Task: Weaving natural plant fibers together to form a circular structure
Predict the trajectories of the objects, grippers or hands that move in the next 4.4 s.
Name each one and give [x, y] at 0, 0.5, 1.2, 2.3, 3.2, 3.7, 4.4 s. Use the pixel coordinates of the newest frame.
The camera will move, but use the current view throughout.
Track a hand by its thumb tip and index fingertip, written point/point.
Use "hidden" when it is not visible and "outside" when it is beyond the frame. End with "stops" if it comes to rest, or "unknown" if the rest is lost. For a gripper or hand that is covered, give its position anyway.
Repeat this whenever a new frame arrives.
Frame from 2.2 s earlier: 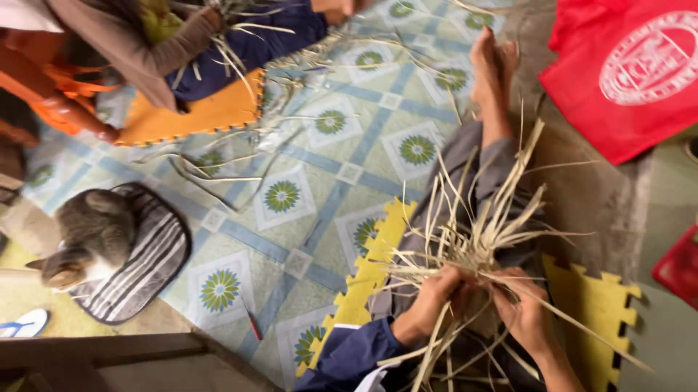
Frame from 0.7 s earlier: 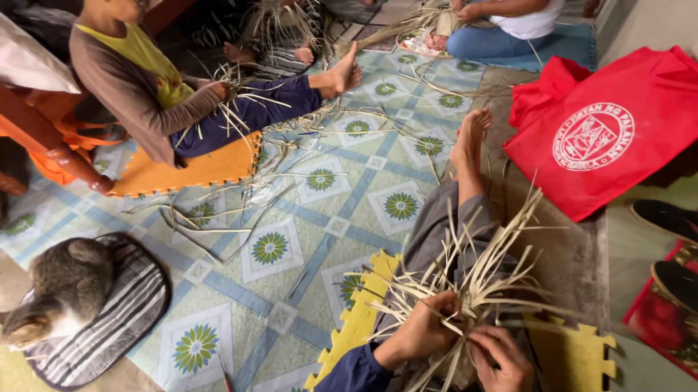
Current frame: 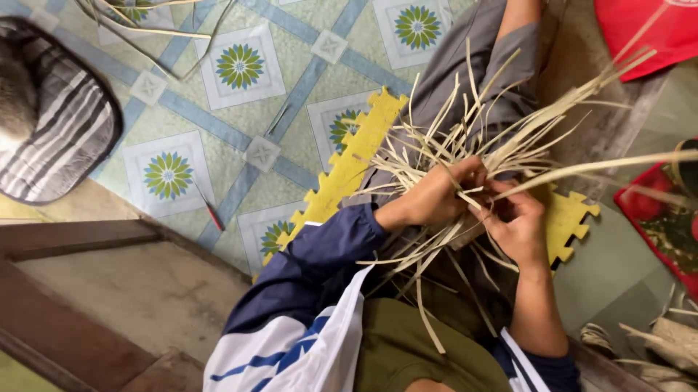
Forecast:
partly woven straw basket: [471, 201] [469, 182] [455, 184] [465, 191] [471, 184] [482, 176] [468, 186]
left hand: [474, 207]/[482, 183] [453, 208]/[478, 200] [450, 188]/[441, 187] [467, 198]/[462, 187] [469, 193]/[458, 182] [477, 207]/[478, 194] [478, 213]/[478, 202]
right hand: [471, 205]/[480, 188] [626, 116]/[646, 93] [580, 162]/[598, 154] [470, 197]/[485, 180] [467, 205]/[467, 205] [500, 202]/[495, 195] [484, 217]/[487, 211]

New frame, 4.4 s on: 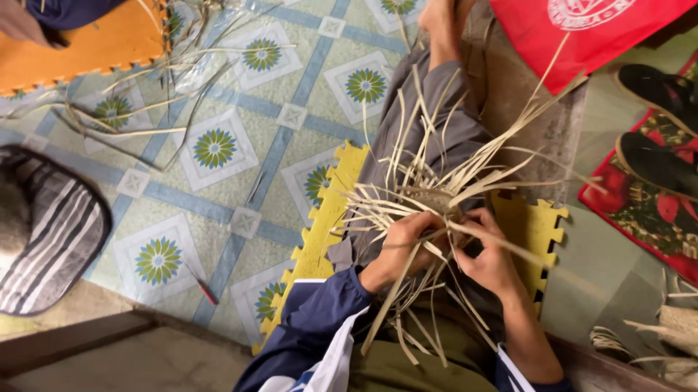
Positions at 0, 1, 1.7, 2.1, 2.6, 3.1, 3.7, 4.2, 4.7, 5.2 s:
partly woven straw basket: [432, 216] [440, 220] [435, 216] [433, 218] [438, 216] [441, 220] [439, 215] [433, 221] [435, 217] [459, 237]
left hand: [446, 239]/[443, 229] [445, 226]/[440, 222] [435, 227]/[424, 226] [431, 226]/[422, 222] [437, 225]/[420, 220] [438, 237]/[433, 226] [439, 233]/[434, 221] [435, 227]/[424, 207] [443, 240]/[435, 215] [446, 248]/[452, 212]
right hand: [454, 242]/[455, 236] [462, 220]/[466, 214] [438, 220]/[446, 218] [432, 238]/[436, 238] [435, 246]/[437, 235] [445, 230]/[444, 227] [444, 250]/[448, 243] [481, 248]/[458, 235] [444, 233]/[442, 234] [507, 173]/[486, 179]

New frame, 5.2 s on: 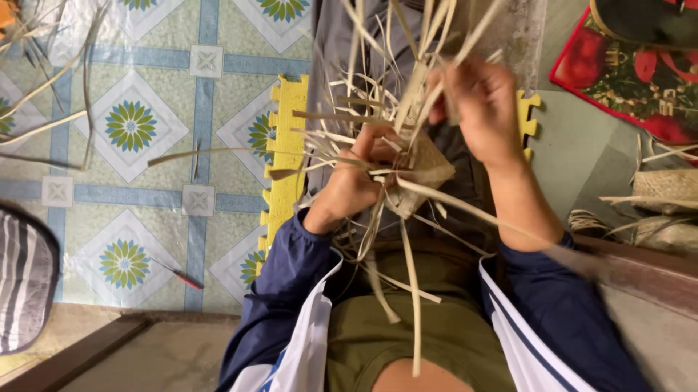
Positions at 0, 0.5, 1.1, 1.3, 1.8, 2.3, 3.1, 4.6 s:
partly woven straw basket: [412, 166] [397, 163] [399, 149] [389, 145] [388, 142] [390, 142] [389, 145] [406, 150]
left hand: [404, 178]/[399, 138] [401, 165]/[385, 132] [396, 164]/[388, 128] [381, 147]/[370, 113] [199, 142]/[176, 145] [379, 160]/[375, 157] [389, 157]/[390, 154] [397, 161]/[397, 157]
right hand: [451, 74]/[430, 87] [400, 167]/[409, 160] [391, 183]/[390, 177] [380, 182]/[385, 162] [387, 178]/[376, 185] [384, 185]/[386, 189] [405, 163]/[393, 144] [307, 245]/[290, 249]

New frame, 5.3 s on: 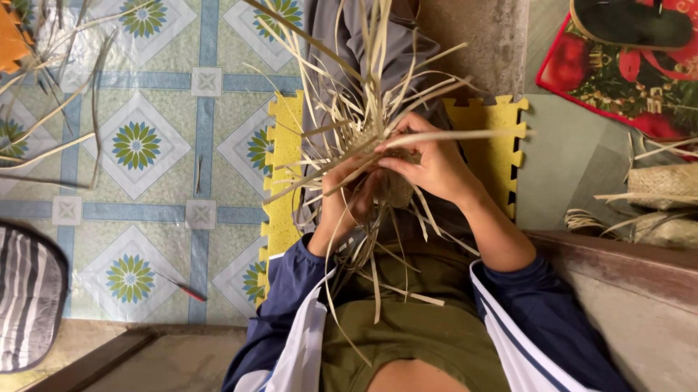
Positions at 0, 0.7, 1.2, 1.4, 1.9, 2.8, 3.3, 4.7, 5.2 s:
partly woven straw basket: [384, 161] [378, 156] [379, 150] [379, 154] [368, 129] [357, 140] [376, 158] [367, 139] [357, 137]
left hand: [384, 166]/[383, 166] [373, 160]/[370, 166] [375, 159]/[364, 158] [378, 167]/[371, 162] [397, 151]/[383, 130] [376, 151]/[357, 125] [381, 162]/[380, 136] [372, 159]/[357, 125] [367, 162]/[359, 147]
right hand: [376, 160]/[375, 146] [385, 177]/[380, 176] [387, 171]/[382, 170] [388, 158]/[387, 156] [385, 130]/[409, 87] [381, 161]/[372, 147] [387, 158]/[382, 159] [382, 148]/[376, 152] [394, 156]/[378, 151]

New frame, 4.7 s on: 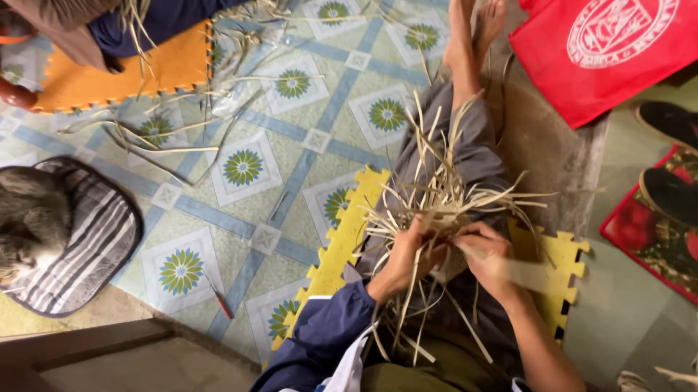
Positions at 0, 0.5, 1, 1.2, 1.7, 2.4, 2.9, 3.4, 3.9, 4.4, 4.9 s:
left hand: [443, 249]/[441, 216] [442, 249]/[440, 234] [446, 254]/[434, 230] [447, 250]/[442, 237] [444, 247]/[442, 236] [453, 253]/[442, 224] [456, 241]/[456, 230] [443, 239]/[450, 230] [450, 240]/[448, 228] [445, 237]/[431, 224] [450, 240]/[434, 229]
right hand: [456, 242]/[449, 244] [463, 252]/[450, 243] [453, 250]/[451, 240] [457, 255]/[446, 238] [465, 250]/[463, 245] [454, 213]/[454, 219] [463, 236]/[463, 233] [461, 241]/[457, 227] [452, 229]/[460, 229] [446, 248]/[446, 249] [452, 244]/[448, 244]

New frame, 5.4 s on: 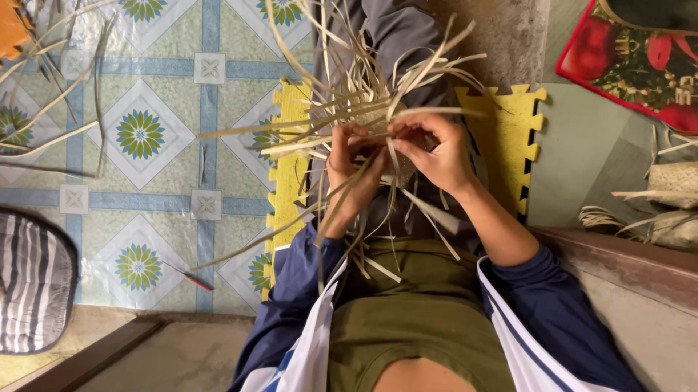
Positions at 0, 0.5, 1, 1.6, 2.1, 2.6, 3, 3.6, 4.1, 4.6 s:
partly woven straw basket: [386, 133] [383, 133] [383, 132] [380, 131] [382, 132] [384, 140] [393, 146] [386, 143] [393, 147] [398, 151]
left hand: [393, 150]/[370, 132] [386, 143]/[363, 129] [392, 151]/[385, 148] [389, 148]/[391, 135] [392, 147]/[390, 143] [382, 136]/[382, 133] [391, 131]/[388, 125] [387, 153]/[384, 153] [391, 154]/[380, 152] [394, 160]/[383, 150]
right hand: [385, 140]/[392, 125] [397, 156]/[390, 149] [404, 148]/[401, 141] [400, 152]/[392, 141] [394, 137]/[391, 131] [384, 127]/[379, 126] [398, 116]/[394, 112] [383, 160]/[380, 159] [395, 172]/[391, 164] [415, 142]/[415, 139]

